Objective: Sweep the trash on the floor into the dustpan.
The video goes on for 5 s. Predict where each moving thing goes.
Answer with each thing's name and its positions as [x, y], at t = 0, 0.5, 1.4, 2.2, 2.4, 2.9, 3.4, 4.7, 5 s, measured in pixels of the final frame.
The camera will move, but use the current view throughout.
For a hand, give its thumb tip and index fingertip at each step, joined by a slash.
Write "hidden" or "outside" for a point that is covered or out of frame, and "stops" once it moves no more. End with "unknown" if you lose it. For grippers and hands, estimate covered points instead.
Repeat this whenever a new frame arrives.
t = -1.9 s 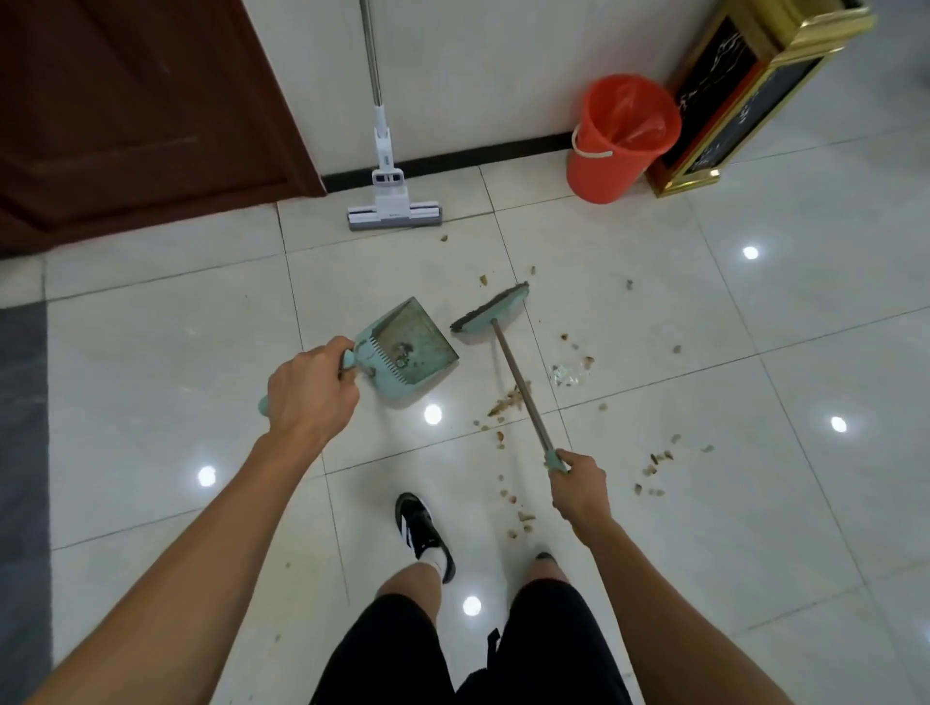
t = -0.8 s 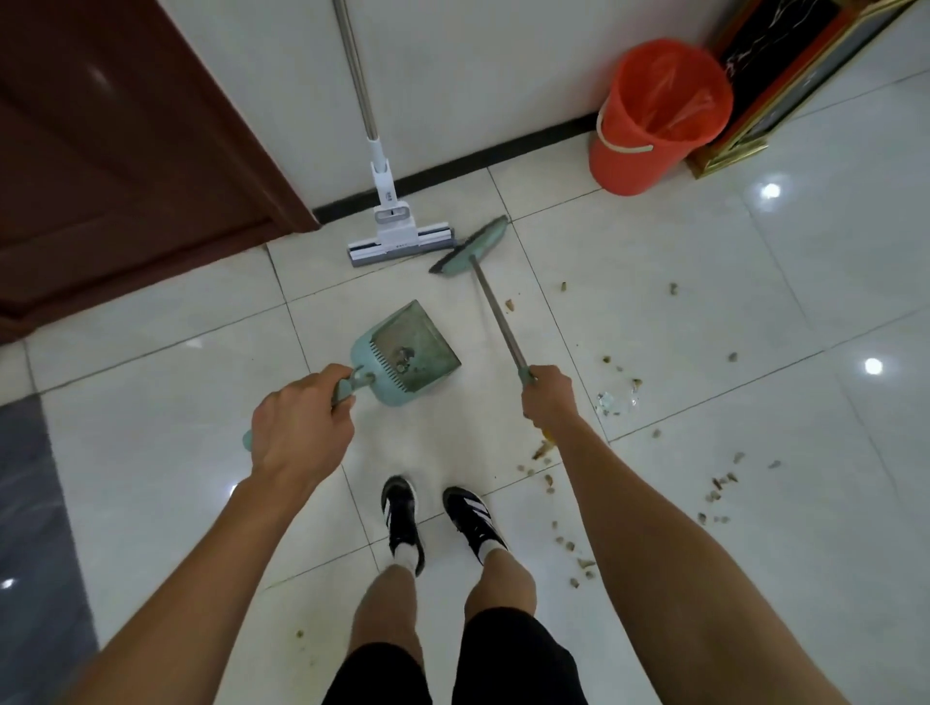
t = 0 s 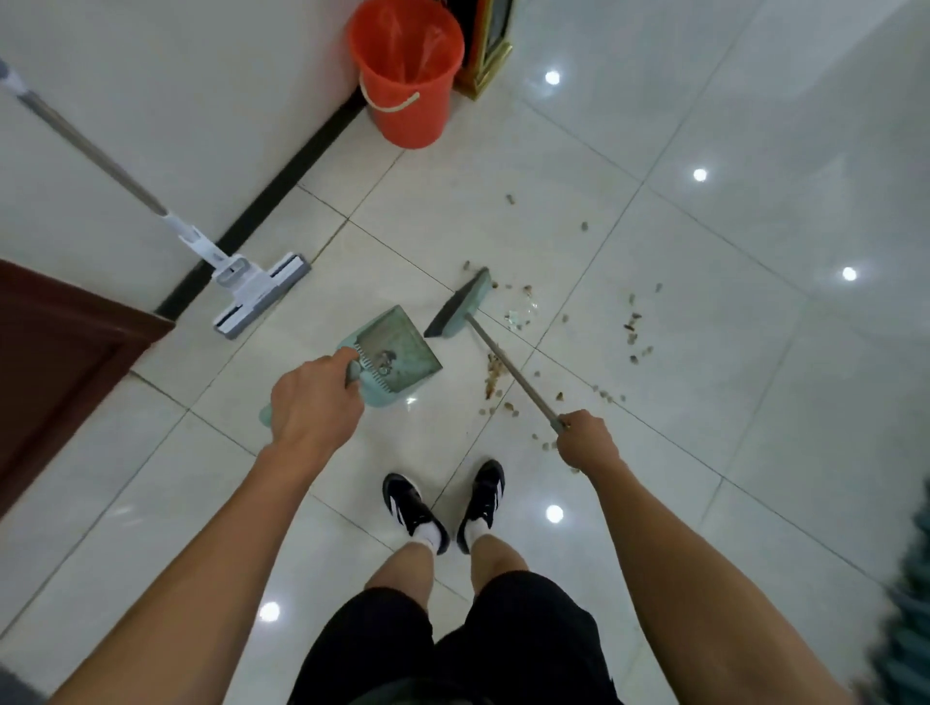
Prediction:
teal long-handled dustpan: [388, 358] [470, 357] [432, 225] [508, 283] [525, 297] [517, 201] [503, 83] [587, 194] [619, 168]
teal broom with metal handle: [485, 337] [563, 359] [491, 225] [569, 320] [588, 335] [595, 219] [548, 116] [602, 326] [666, 268]
crumpled clear plastic wrapper: [520, 314] [520, 314] [520, 314] [526, 328] [527, 332] stops
left hand: [347, 375]/[350, 364] [436, 355]/[438, 338] [405, 221]/[410, 211] [474, 261]/[487, 253] [490, 266]/[502, 259] [474, 173]/[486, 164] [458, 74]/[465, 68] [545, 163]/[559, 162] [587, 133]/[601, 134]
right hand: [569, 436]/[558, 427] [627, 471]/[618, 462] [519, 308]/[512, 306] [602, 429]/[594, 425] [603, 431]/[600, 430] [595, 338]/[593, 328] [550, 199]/[545, 197] [551, 436]/[553, 432] [593, 362]/[601, 358]

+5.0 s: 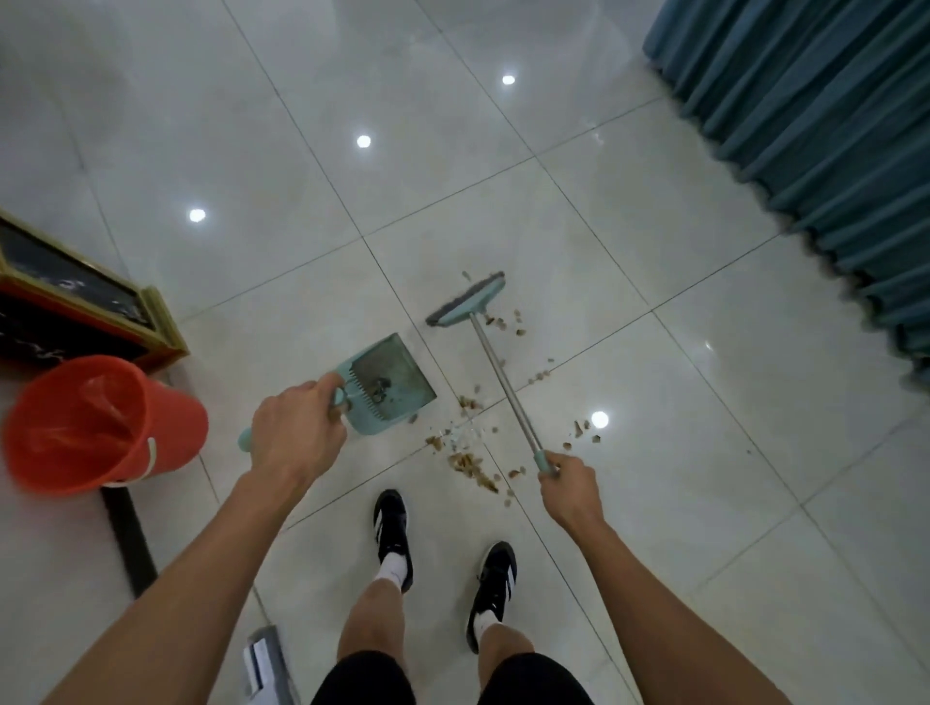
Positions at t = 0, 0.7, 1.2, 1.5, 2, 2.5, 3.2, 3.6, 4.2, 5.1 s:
teal long-handled dustpan: [382, 385] [358, 291] [376, 341] [370, 426] [387, 423] [411, 303] [417, 330] [399, 398] [443, 416] [572, 361]
teal broom with metal handle: [487, 346] [444, 271] [458, 362] [480, 446] [494, 440] [521, 310] [502, 395] [485, 478] [573, 412] [625, 462]
left hand: [330, 407]/[338, 388] [324, 308]/[328, 297] [324, 367]/[336, 351] [320, 450]/[334, 431] [326, 436]/[339, 419] [359, 304]/[370, 295] [367, 334]/[380, 326] [348, 400]/[361, 391] [392, 397]/[407, 391] [506, 348]/[519, 344]
right hand: [549, 473]/[544, 454] [466, 352]/[460, 349] [469, 482]/[463, 465] [500, 593]/[500, 566] [508, 612]/[501, 587] [514, 403]/[520, 393] [475, 516]/[475, 505] [464, 606]/[475, 592] [480, 598]/[483, 593] [580, 558]/[579, 546]

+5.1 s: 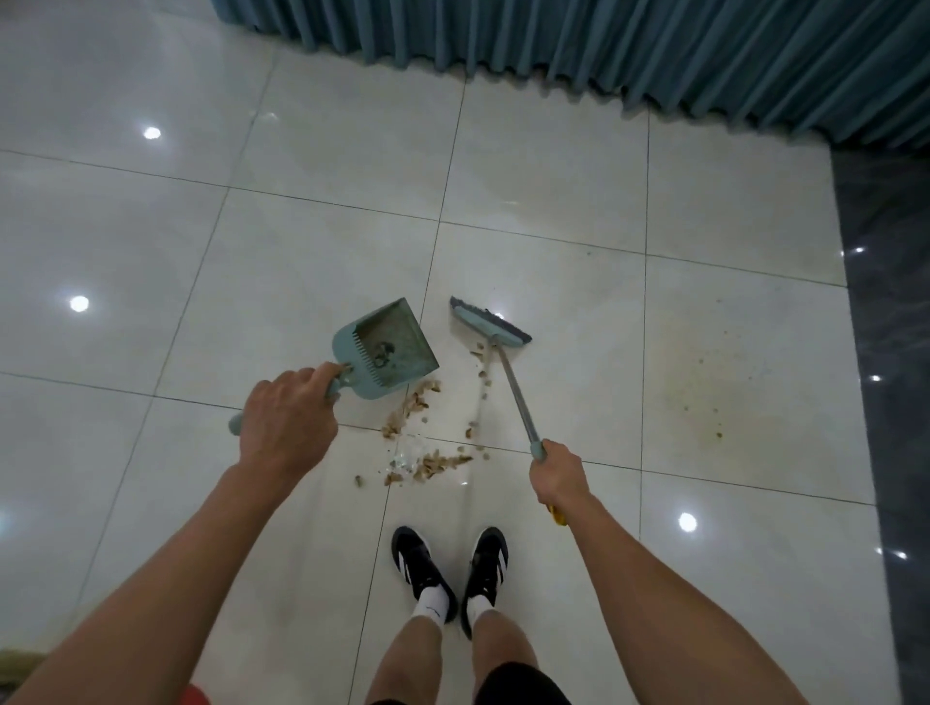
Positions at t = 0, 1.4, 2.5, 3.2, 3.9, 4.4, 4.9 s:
teal long-handled dustpan: [384, 350] [237, 501] [226, 564] [209, 653] [187, 704] [302, 624] [314, 614]
teal broom with metal handle: [507, 365] [399, 491] [418, 519] [331, 547] [351, 571] [419, 534] [428, 527]
peanut shell scraps: [432, 454] [373, 496] [398, 518] [392, 538] [392, 538] [429, 505] [425, 494]
crumpled clear plastic wrapper: [408, 452] [408, 452] [408, 452] [408, 452] [408, 452] [420, 486] [418, 492]
left hand: [322, 396]/[329, 382] [172, 542]/[188, 524] [149, 623]/[165, 598] outside outside [232, 656]/[241, 641] [256, 635]/[266, 610]
right hand: [544, 463]/[537, 453] [436, 619]/[433, 587] [512, 639]/[500, 602] [449, 655]/[450, 599] [466, 639]/[463, 617] [531, 594]/[526, 582] [546, 604]/[541, 575]

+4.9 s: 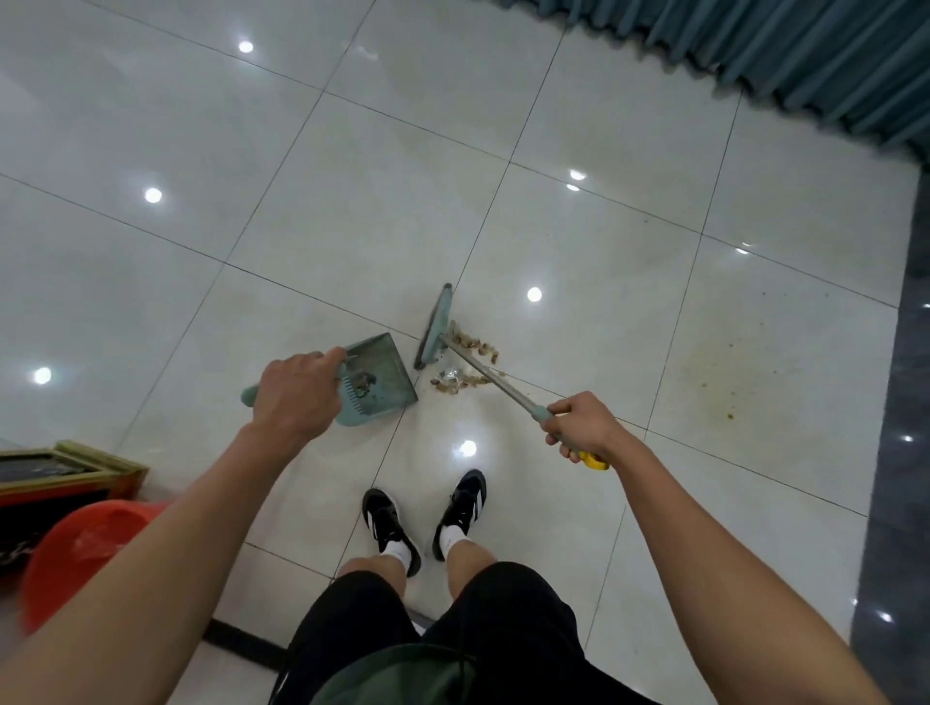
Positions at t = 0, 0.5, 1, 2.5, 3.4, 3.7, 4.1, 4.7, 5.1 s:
teal long-handled dustpan: [371, 379] [350, 393] [335, 390] [298, 396] [259, 399] [261, 407] [288, 413] [313, 429] [314, 455]
teal broom with metal handle: [466, 355] [447, 321] [458, 371] [366, 380] [352, 353] [367, 378] [414, 400] [421, 403] [424, 430]
peanut shell scraps: [466, 363] [466, 363] [439, 367] [359, 376] [323, 377] [325, 388] [351, 396] [367, 406] [351, 421]
crumpled clear plastic wrapper: [452, 374] [452, 374] [452, 374] [361, 400] [327, 407] [326, 418] [346, 422] [357, 429] [339, 446]
left hand: [328, 377]/[336, 365] [307, 388]/[320, 377] [288, 385]/[295, 380] [243, 400]/[246, 390] [171, 432]/[174, 423] [176, 430]/[180, 420] [215, 417]/[226, 409] [238, 422]/[250, 416] [237, 473]/[249, 466]
right hand: [552, 429]/[551, 415] [522, 454]/[517, 425] [506, 478]/[503, 460] [436, 519]/[442, 485] [395, 454]/[391, 447] [420, 474]/[413, 480] [479, 500]/[478, 500] [531, 494]/[531, 474] [557, 479]/[547, 460]

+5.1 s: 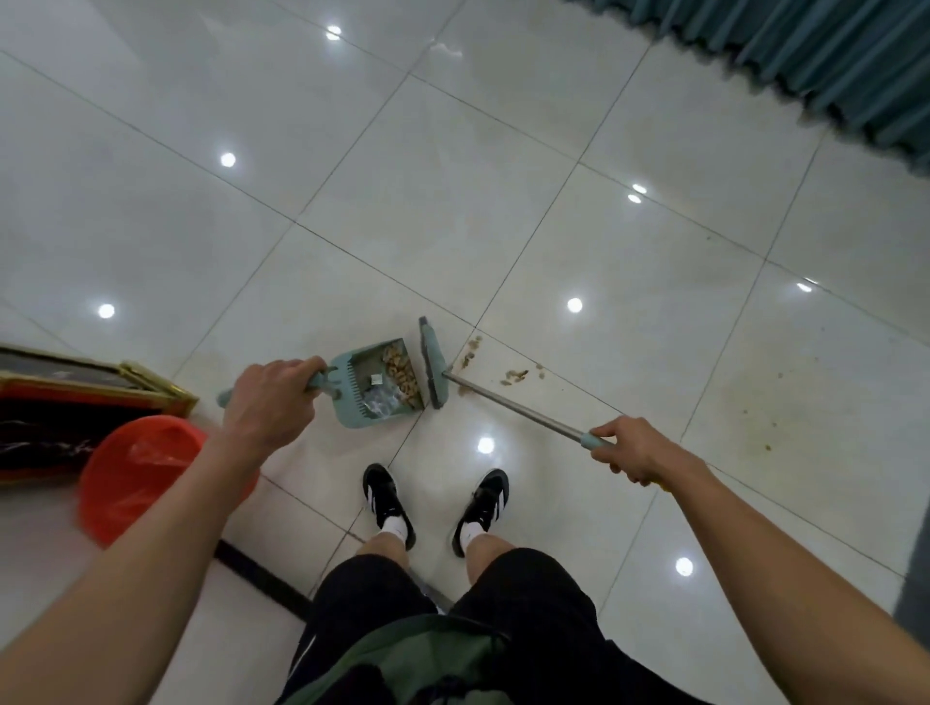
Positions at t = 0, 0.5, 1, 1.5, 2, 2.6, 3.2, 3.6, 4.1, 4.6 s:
teal long-handled dustpan: [376, 384] [407, 392] [433, 366] [412, 374] [394, 328] [396, 278] [376, 281] [334, 297] [347, 260] [345, 265]
teal broom with metal handle: [474, 387] [524, 367] [527, 348] [478, 333] [493, 319] [506, 306] [490, 307] [454, 286] [409, 226] [441, 251]
peanut shell scraps: [401, 374] [434, 382] [453, 350] [433, 353] [405, 299] [405, 248] [384, 259] [345, 278] [359, 244] [357, 251]
crumpled clear plastic wrapper: [382, 400] [416, 409] [444, 377] [427, 382] [410, 330] [413, 286] [382, 292] [339, 308] [350, 270] [347, 274]
left hand: [308, 385]/[319, 381] [333, 389]/[341, 384] [349, 386]/[355, 375] [367, 409]/[356, 395] [326, 411]/[327, 397] [313, 405]/[308, 382] [283, 397]/[278, 374] [237, 385]/[238, 365] [261, 322]/[266, 304] [266, 295]/[277, 283]
right hand: [598, 451]/[589, 435] [637, 432]/[631, 433] [616, 437]/[611, 429] [553, 441]/[554, 429] [552, 441]/[556, 430] [549, 422]/[556, 414] [532, 414]/[539, 409] [492, 383]/[501, 380] [447, 303]/[452, 306] [488, 330]/[486, 327]

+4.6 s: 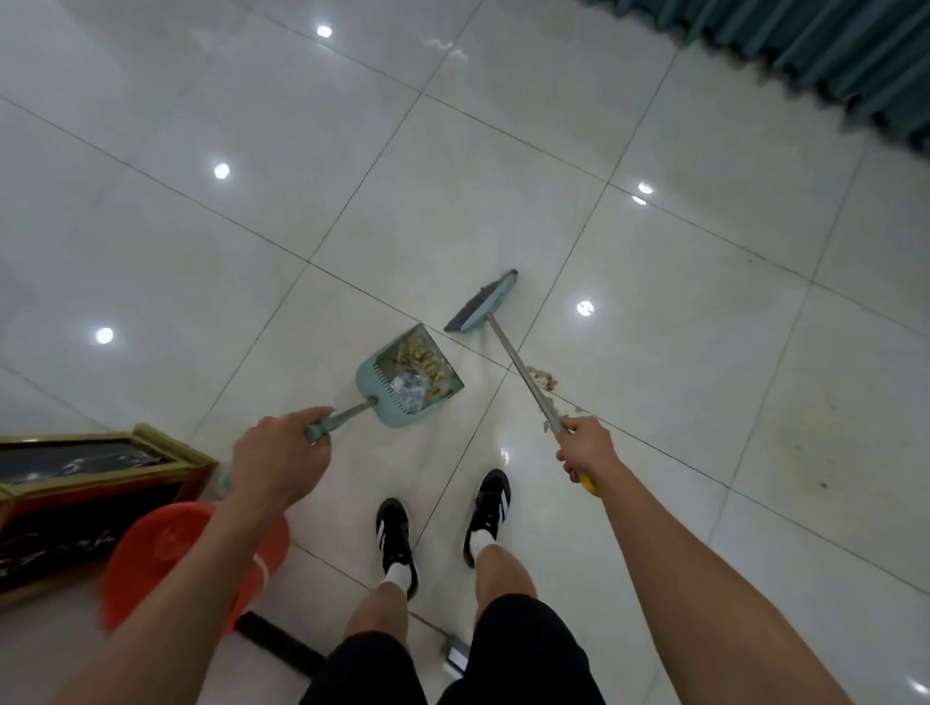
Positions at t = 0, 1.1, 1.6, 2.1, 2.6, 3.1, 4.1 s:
teal long-handled dustpan: [407, 378] [471, 466] [512, 461] [522, 456] [503, 464] [476, 456] [465, 450]
teal broom with metal handle: [503, 337] [602, 488] [663, 475] [609, 493] [539, 478] [574, 450] [524, 437]
peanut shell scraps: [418, 360] [490, 464] [530, 462] [539, 454] [516, 460] [487, 451] [475, 443]
crumpled clear plastic wrapper: [410, 390] [464, 475] [504, 470] [515, 464] [494, 473] [465, 468] [455, 464]
left hand: [322, 429]/[331, 407] [411, 452]/[433, 435] [457, 442]/[470, 432] [468, 431]/[478, 423] [462, 433]/[471, 421] [439, 421]/[446, 413] [415, 434]/[421, 425]
right hand: [564, 432]/[558, 423] [629, 640]/[642, 630] [635, 669]/[644, 635] [612, 668]/[615, 632] [581, 670]/[587, 630] [607, 655]/[607, 616] [575, 621]/[572, 598]

